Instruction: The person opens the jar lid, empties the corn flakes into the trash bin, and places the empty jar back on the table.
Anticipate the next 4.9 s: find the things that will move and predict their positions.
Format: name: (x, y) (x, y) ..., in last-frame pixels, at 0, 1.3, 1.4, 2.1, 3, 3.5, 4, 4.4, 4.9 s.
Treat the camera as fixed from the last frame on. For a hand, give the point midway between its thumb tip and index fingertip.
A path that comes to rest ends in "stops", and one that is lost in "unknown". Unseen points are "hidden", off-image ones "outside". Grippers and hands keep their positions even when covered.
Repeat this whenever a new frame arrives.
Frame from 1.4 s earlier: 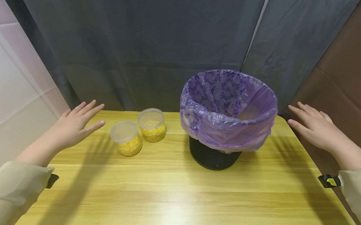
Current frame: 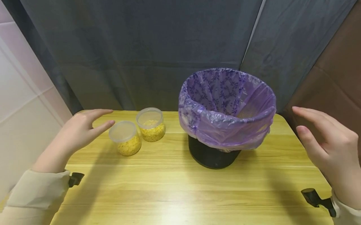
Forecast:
clear plastic jar of corn flakes: (126, 140) (126, 140) (126, 140) (126, 140) (126, 140) (129, 142) (134, 145) (143, 150) (151, 155)
round translucent plastic lid: (122, 131) (122, 131) (122, 131) (122, 131) (122, 131) (125, 133) (131, 135) (140, 140) (148, 146)
left hand: (107, 117) (122, 125) (122, 125) (121, 126) (121, 127) (122, 128) (128, 130) (138, 136) (147, 143)
right hand: (288, 116) (234, 151) (227, 151) (195, 152) (182, 150) (180, 151) (178, 154) (175, 159) (174, 161)

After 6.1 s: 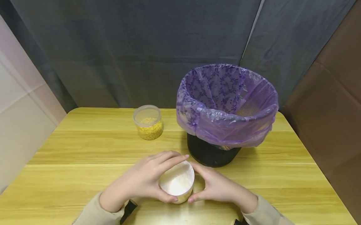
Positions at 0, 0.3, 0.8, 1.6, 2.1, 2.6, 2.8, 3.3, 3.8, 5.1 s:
clear plastic jar of corn flakes: (178, 183) (182, 188) (189, 193) (191, 196) (193, 198) (194, 199) (194, 199) (193, 195) stops
round translucent plastic lid: (177, 178) (182, 184) (189, 189) (191, 191) (194, 194) (194, 195) (194, 196) (193, 191) stops
left hand: (176, 177) (182, 183) (188, 190) (190, 196) (192, 199) (193, 200) (193, 200) (192, 192) (192, 192) (187, 200)
right hand: (177, 179) (178, 183) (185, 188) (185, 191) stops

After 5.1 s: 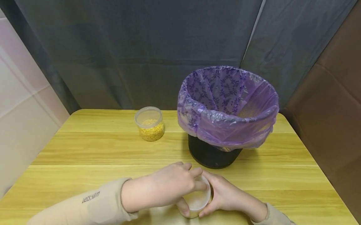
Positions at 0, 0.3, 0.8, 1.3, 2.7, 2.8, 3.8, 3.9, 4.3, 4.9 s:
left hand: (187, 201) (187, 201) (192, 197) (192, 196) (186, 201) (187, 201) (192, 198) (194, 198) (193, 197) (188, 201)

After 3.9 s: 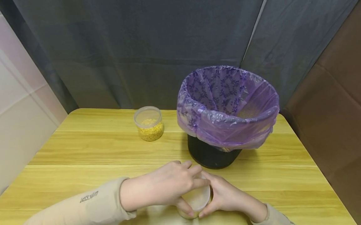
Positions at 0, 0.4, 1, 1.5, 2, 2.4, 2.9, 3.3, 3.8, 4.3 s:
left hand: (193, 198) (193, 198) (188, 202) (187, 198) (187, 201) (187, 200) (191, 200) (192, 199) (192, 199) (193, 206)

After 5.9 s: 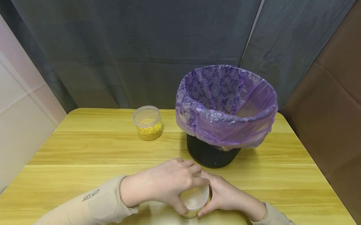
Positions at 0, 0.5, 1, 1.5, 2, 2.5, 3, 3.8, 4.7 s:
round translucent plastic lid: (192, 191) (192, 190) (192, 190) (192, 191) (192, 191) (192, 190) (193, 191) (194, 184) (176, 171)
left hand: (191, 196) (191, 194) (190, 193) (190, 201) (187, 198) (189, 196) (190, 194) (191, 185) (176, 171)

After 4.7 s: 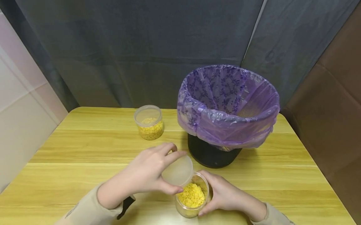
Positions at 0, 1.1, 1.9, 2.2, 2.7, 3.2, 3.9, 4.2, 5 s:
clear plastic jar of corn flakes: (192, 196) (192, 195) (192, 195) (192, 195) (191, 195) (190, 196) (191, 194) (194, 190) (212, 176)
round translucent plastic lid: (177, 171) (151, 162) (149, 172) stops
left hand: (177, 170) (151, 160) (148, 170) (148, 172) (147, 174) (147, 174) (152, 158) (157, 146) (168, 111)

